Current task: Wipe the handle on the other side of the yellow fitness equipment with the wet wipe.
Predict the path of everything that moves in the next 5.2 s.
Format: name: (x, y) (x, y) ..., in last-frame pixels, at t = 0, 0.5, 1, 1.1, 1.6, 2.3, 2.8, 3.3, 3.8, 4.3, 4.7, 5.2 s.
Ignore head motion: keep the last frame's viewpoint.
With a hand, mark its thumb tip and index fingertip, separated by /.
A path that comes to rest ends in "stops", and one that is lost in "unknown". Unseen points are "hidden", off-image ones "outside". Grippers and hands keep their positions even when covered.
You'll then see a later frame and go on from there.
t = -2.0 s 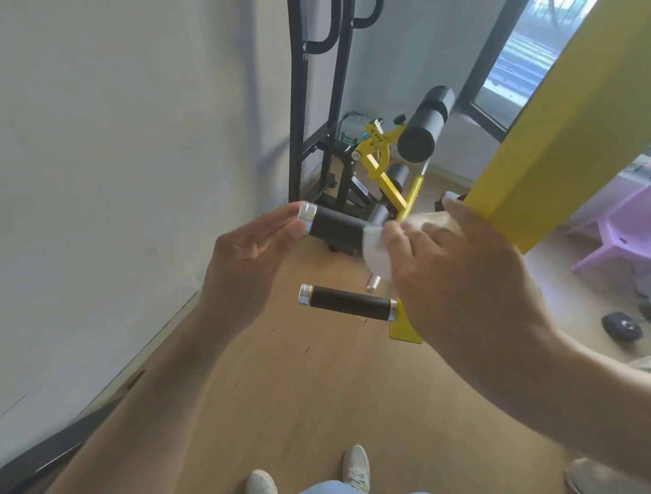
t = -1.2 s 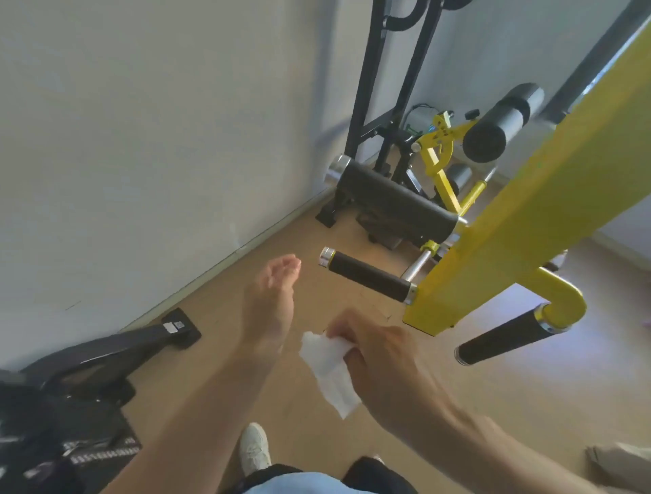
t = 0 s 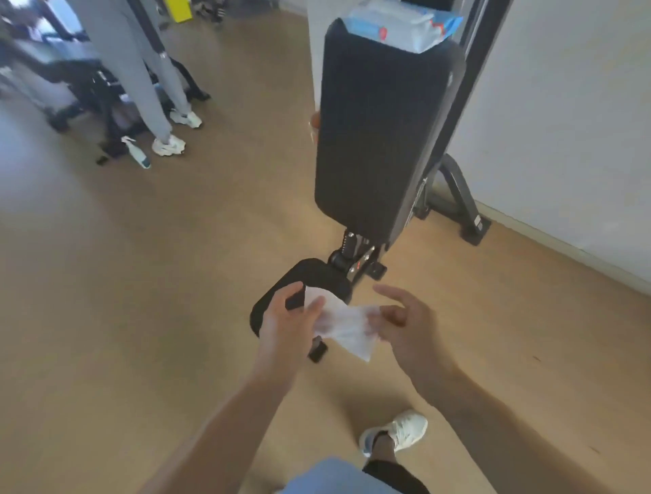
white wet wipe: (344, 323) (159, 369) (123, 228) (114, 202) (104, 129) outside outside (129, 7) outside outside (135, 3) (146, 23)
left hand: (321, 296)/(310, 283) (144, 358)/(146, 341) (93, 202)/(96, 221) (89, 179)/(98, 191) (85, 132)/(84, 120) (98, 7)/(103, 1) outside outside outside outside outside outside
right hand: (373, 320)/(372, 290) (189, 344)/(181, 335) (132, 194)/(145, 215) (112, 183)/(128, 193) (105, 120)/(109, 125) outside/(109, 9) outside (132, 3)/(128, 1) outside outside outside (142, 19)/(149, 20)

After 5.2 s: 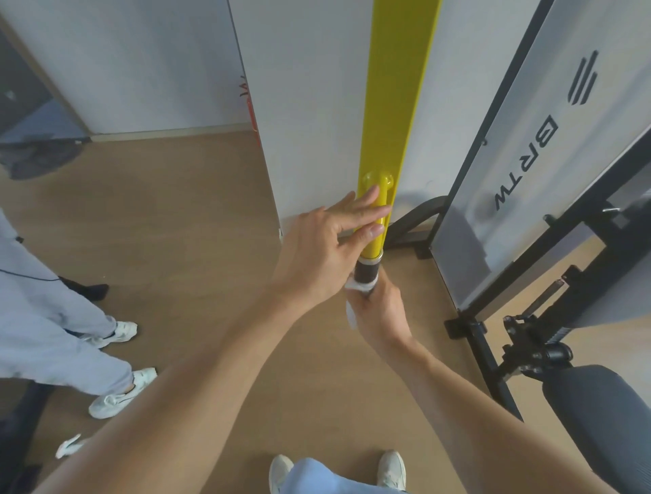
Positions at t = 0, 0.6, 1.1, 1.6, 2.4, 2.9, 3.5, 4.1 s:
white wet wipe: (358, 288) (361, 295) (366, 274) (321, 337) (276, 204) (356, 137) (370, 177) (369, 182)
yellow machine arm with black handles: (390, 141) (391, 140) (392, 141) (380, 148) (380, 148) (380, 148) (394, 174) (394, 175)
left hand: (379, 226)/(387, 203) (383, 224)/(391, 204) (382, 226)/(392, 205) (300, 265)/(293, 238) (264, 199)/(269, 203) (356, 156)/(361, 156) (371, 163)/(380, 166) (369, 161)/(377, 167)
right hand: (348, 288)/(352, 280) (353, 285)/(356, 285) (355, 253)/(359, 257) (311, 339)/(316, 348) (292, 199)/(284, 205) (349, 146)/(348, 155) (362, 173)/(386, 173) (368, 186)/(371, 185)

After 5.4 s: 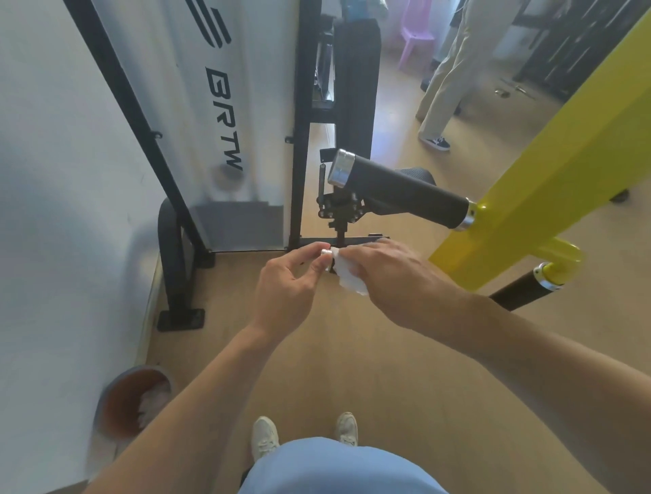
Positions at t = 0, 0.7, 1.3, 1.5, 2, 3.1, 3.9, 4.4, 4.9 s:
white wet wipe: (349, 275) (339, 264) (380, 269) (348, 263) (354, 267) (355, 172) (418, 193) (375, 173) (378, 195)
yellow machine arm with black handles: (529, 204) (528, 206) (526, 204) (535, 204) (535, 189) (565, 158) (578, 146) (582, 148) (581, 164)
left hand: (327, 253)/(331, 245) (328, 252)/(332, 245) (328, 250)/(330, 243) (335, 253)/(334, 243) (332, 250)/(330, 239) (348, 146)/(361, 138) (348, 144)/(359, 137) (340, 155)/(348, 146) (350, 156)/(360, 146)
right hand: (351, 277)/(346, 265) (349, 271)/(354, 256) (393, 272)/(391, 254) (358, 262)/(355, 255) (356, 260)/(359, 247) (368, 200)/(382, 173) (438, 196)/(458, 186) (360, 176)/(372, 163) (396, 212)/(419, 196)

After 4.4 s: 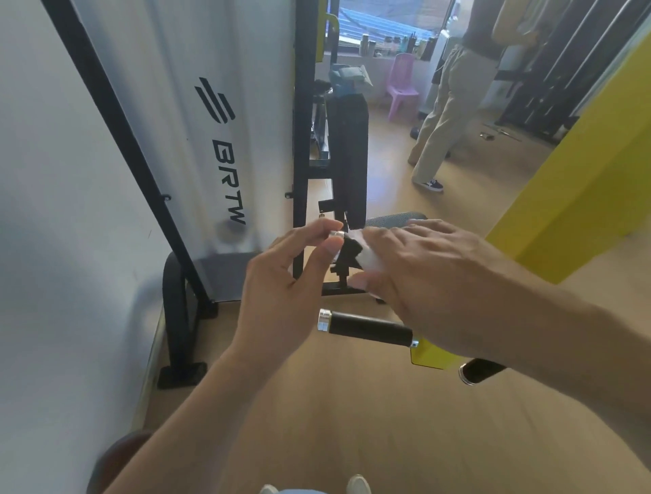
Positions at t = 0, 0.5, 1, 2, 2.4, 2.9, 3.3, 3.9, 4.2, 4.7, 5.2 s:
white wet wipe: (364, 252) (371, 264) (404, 272) (416, 275) (421, 284) (333, 306) (371, 328) (360, 321) (347, 330) (385, 402) (550, 345)
yellow machine arm with black handles: (544, 229) (547, 238) (559, 234) (550, 225) (525, 226) (482, 250) (502, 251) (507, 254) (502, 253) (495, 249) (492, 245)
left hand: (332, 235)/(340, 224) (340, 239)/(350, 227) (343, 242)/(349, 228) (340, 239)/(345, 228) (342, 239)/(342, 225) (330, 260)/(331, 244) (329, 314)/(332, 305) (333, 310)/(330, 301) (330, 312)/(327, 303) (327, 321)/(325, 323) (579, 356)/(604, 313)
right hand: (349, 262)/(362, 237) (388, 279)/(409, 264) (428, 293)/(441, 271) (437, 276)/(445, 260) (459, 284)/(444, 254) (347, 317)/(339, 306) (389, 333)/(385, 318) (376, 330)/(374, 311) (345, 343)/(351, 300) (405, 405)/(407, 406) (549, 334)/(551, 336)

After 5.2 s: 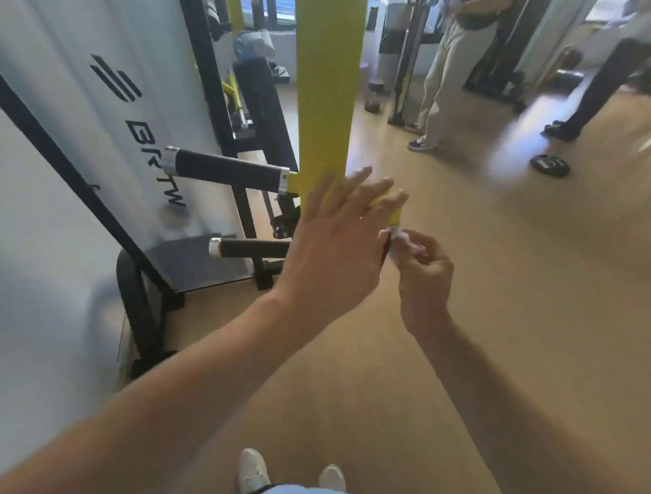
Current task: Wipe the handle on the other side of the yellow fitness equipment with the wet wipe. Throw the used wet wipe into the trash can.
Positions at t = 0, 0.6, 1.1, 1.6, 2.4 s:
white wet wipe: (401, 244) (376, 249) (374, 262) (218, 368) outside
yellow machine arm with black handles: (323, 158) (305, 153) (304, 153) (335, 176) hidden
left hand: (381, 232)/(396, 194) (364, 245)/(372, 190) (367, 244)/(373, 193) (213, 391)/(220, 389) outside
right hand: (399, 236)/(400, 237) (372, 250)/(371, 243) (360, 265)/(362, 259) (215, 387)/(223, 380) (31, 467)/outside

